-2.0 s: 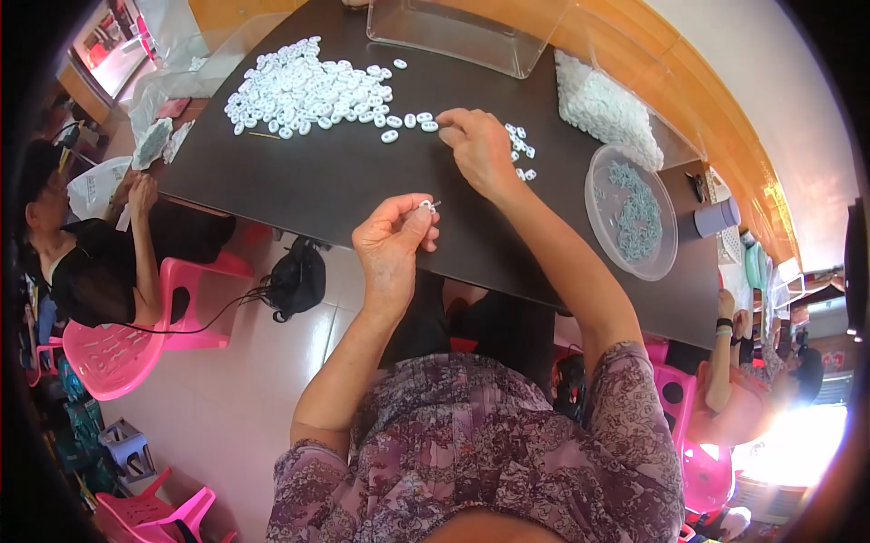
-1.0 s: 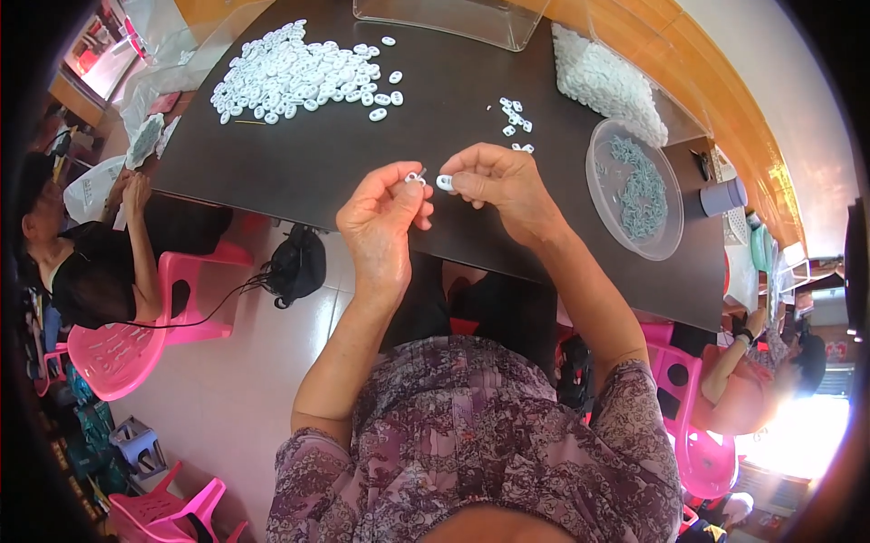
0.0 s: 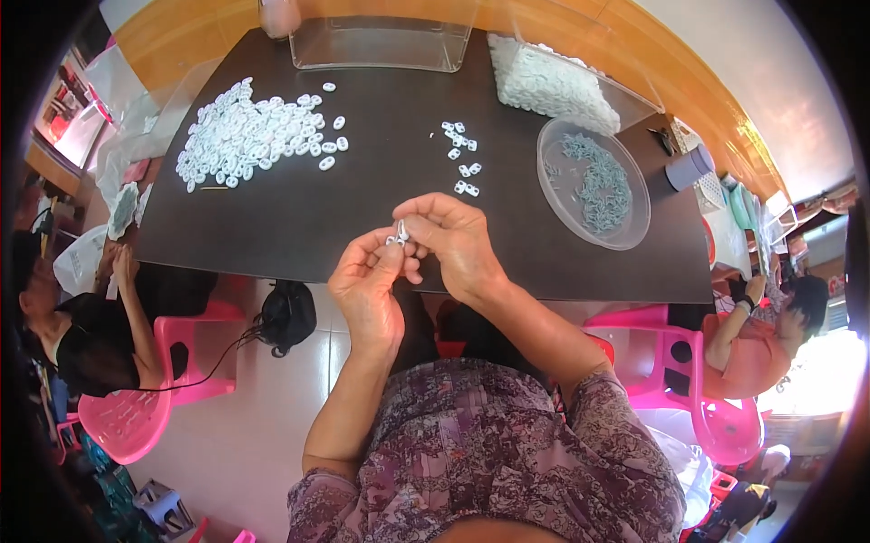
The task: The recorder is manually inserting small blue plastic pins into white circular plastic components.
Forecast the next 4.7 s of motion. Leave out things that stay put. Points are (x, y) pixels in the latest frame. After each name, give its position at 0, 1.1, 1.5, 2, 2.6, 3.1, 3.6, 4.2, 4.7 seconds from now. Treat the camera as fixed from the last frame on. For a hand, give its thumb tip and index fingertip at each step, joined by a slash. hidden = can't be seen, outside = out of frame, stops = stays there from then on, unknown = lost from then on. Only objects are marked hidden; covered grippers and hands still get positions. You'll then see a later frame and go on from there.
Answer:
white oval plastic shell: (402, 231) (401, 240) (408, 239) (403, 243) stops
left hand: (393, 242)/(394, 230) (378, 240)/(378, 227) (397, 256)/(393, 238) (399, 256)/(399, 243) (398, 256)/(395, 238) (399, 258)/(395, 236) (399, 254)/(396, 232) stops
right hand: (409, 222)/(401, 215) (411, 240)/(408, 219) (421, 229)/(414, 218) (415, 234)/(406, 220) (411, 235)/(406, 224) (411, 237)/(406, 226) (408, 235)/(406, 226) (415, 243)/(406, 233) (416, 243)/(407, 230)

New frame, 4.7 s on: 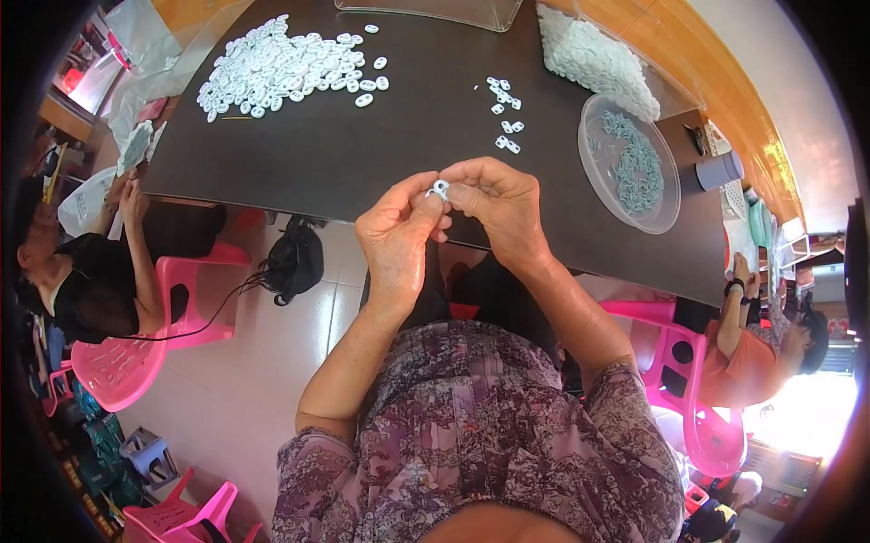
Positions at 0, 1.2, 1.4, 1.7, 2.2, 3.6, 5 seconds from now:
white oval plastic shell: (382, 83) (382, 83) (382, 83) (382, 83) (382, 83) (382, 83) (417, 103)
left hand: (437, 194)/(437, 175) (434, 191)/(434, 176) (430, 187)/(434, 175) (432, 192)/(440, 177) (436, 205)/(438, 185) (430, 210)/(433, 194) (388, 119)/(412, 98)
right hand: (452, 191)/(444, 177) (448, 206)/(441, 178) (450, 207)/(444, 177) (455, 206)/(451, 177) (454, 216)/(452, 188) (448, 209)/(451, 191) (624, 30)/(625, 19)

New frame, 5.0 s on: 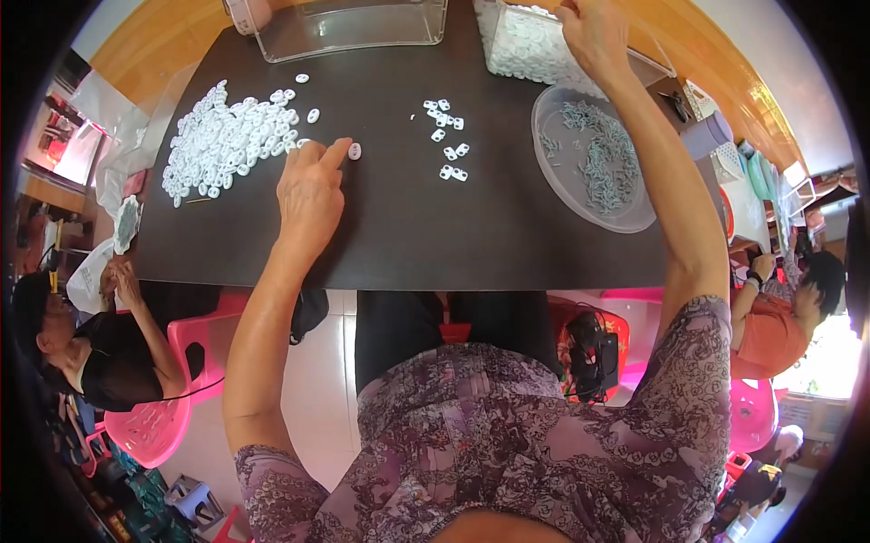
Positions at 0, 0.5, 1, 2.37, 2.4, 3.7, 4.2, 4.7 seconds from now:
small white two-hole plastic insert: (459, 174) (459, 173) (448, 200) (433, 238) (433, 241) (408, 251) (405, 257) (398, 254)
left hand: (332, 172)/(349, 147) (341, 191)/(348, 158) (407, 217)/(411, 210) (429, 237)/(431, 238) (428, 237)/(430, 237) (407, 247)/(411, 245) (406, 251)/(410, 250) (399, 252)/(404, 253)
right hand: (561, 9)/outside (470, 177)/(472, 167) (458, 205)/(465, 199) (558, 166)/(561, 167) (559, 166)/(562, 168) (431, 251)/(428, 237) (427, 255)/(423, 243) (417, 250)/(415, 238)

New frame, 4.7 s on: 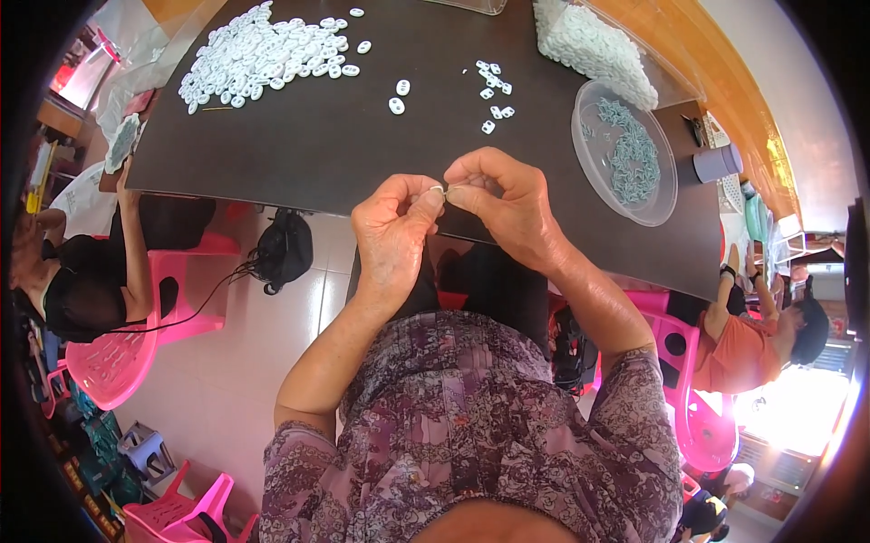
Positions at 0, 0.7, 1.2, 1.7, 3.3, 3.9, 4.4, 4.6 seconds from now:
white oval plastic shell: (397, 105) (397, 105) (397, 105) (383, 115) (445, 175) (446, 172) (439, 175) (439, 174)
small white two-hole plastic insert: (439, 190) (408, 172) (368, 161) (368, 161) (415, 171) (434, 187) stops
small blue plastic pin: (444, 191) (414, 171) (378, 160) (378, 160) (424, 169) (439, 181) stops
left hand: (437, 191)/(441, 193) (407, 172)/(412, 172) (364, 159)/(372, 160) (364, 161)/(371, 160) (407, 169)/(412, 167) (430, 187)/(428, 179) stops
right hand: (454, 193)/(454, 182) (427, 167)/(428, 168) (398, 114)/(413, 106) (390, 118)/(402, 111) (455, 171)/(442, 161) (456, 168)/(448, 160) (450, 170)/(441, 163) (450, 171)/(441, 161)

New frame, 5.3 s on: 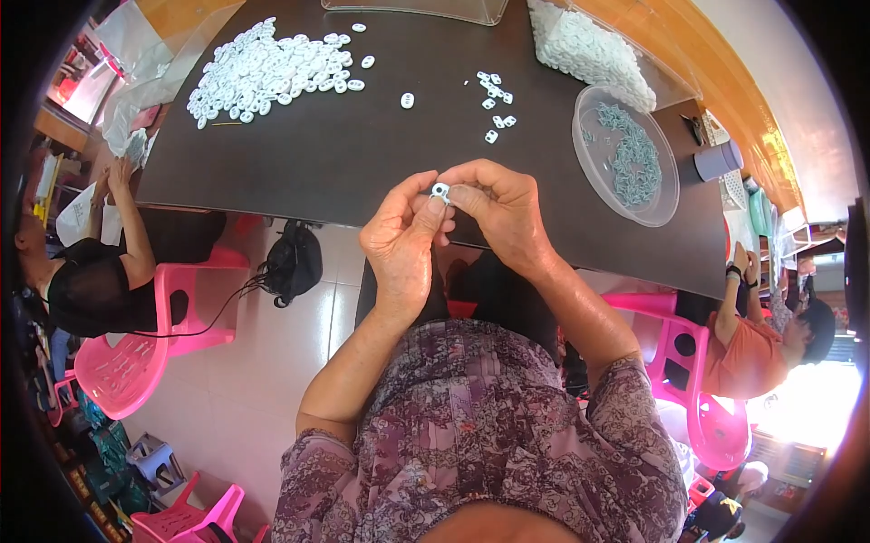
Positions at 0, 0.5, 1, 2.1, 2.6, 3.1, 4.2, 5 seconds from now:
white oval plastic shell: (440, 191) (441, 190) (445, 193) (432, 199) (431, 209) (429, 208) (421, 211) (416, 212)
small white two-hole plastic insert: (440, 200) (444, 201) (443, 202) (432, 212) (429, 218) (427, 218) (422, 220) (419, 223)
left hand: (440, 200)/(434, 174) (429, 194)/(428, 172) (431, 200)/(433, 181) (411, 200)/(420, 190) (408, 212)/(416, 208) (408, 208)/(414, 195) (403, 219)/(410, 201) (401, 224)/(403, 204)
right hand: (454, 191)/(442, 185) (451, 210)/(440, 181) (451, 210)/(447, 182) (433, 215)/(437, 184) (432, 221)/(435, 193) (434, 222)/(436, 191) (428, 222)/(428, 197) (421, 223)/(425, 197)

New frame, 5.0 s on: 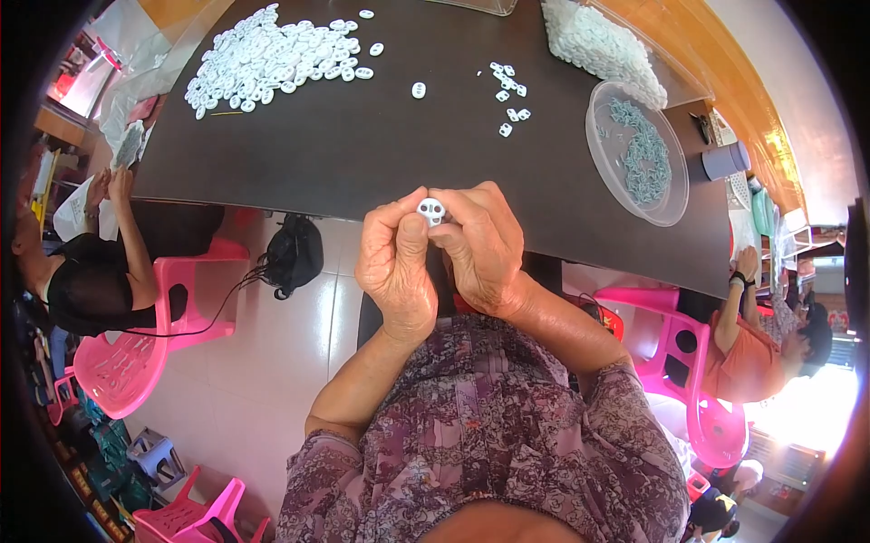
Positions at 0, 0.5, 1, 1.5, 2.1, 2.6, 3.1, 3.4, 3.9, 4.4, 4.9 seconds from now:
white oval plastic shell: (431, 209) (434, 209) (433, 206) (431, 203) (435, 211) (434, 211) (437, 206) (446, 199) hidden hidden hidden
left hand: (415, 221)/(417, 199) (419, 218)/(421, 199) (416, 212)/(424, 200) (408, 207)/(421, 199) (412, 216)/(424, 206) (416, 212)/(427, 206) (414, 209)/(425, 195) (425, 204)/(437, 188) (491, 139)/(490, 127) (483, 143)/(487, 134) (460, 138)/(457, 133)
right hand: (436, 220)/(441, 193) (438, 218)/(443, 198) (433, 213)/(443, 186) (429, 216)/(438, 190) (428, 216)/(439, 200) (432, 218)/(444, 194) (431, 215)/(443, 198) (454, 208)/(457, 187) (655, 44)/(659, 34) (642, 20)/(639, 14) (628, 98)/(628, 86)

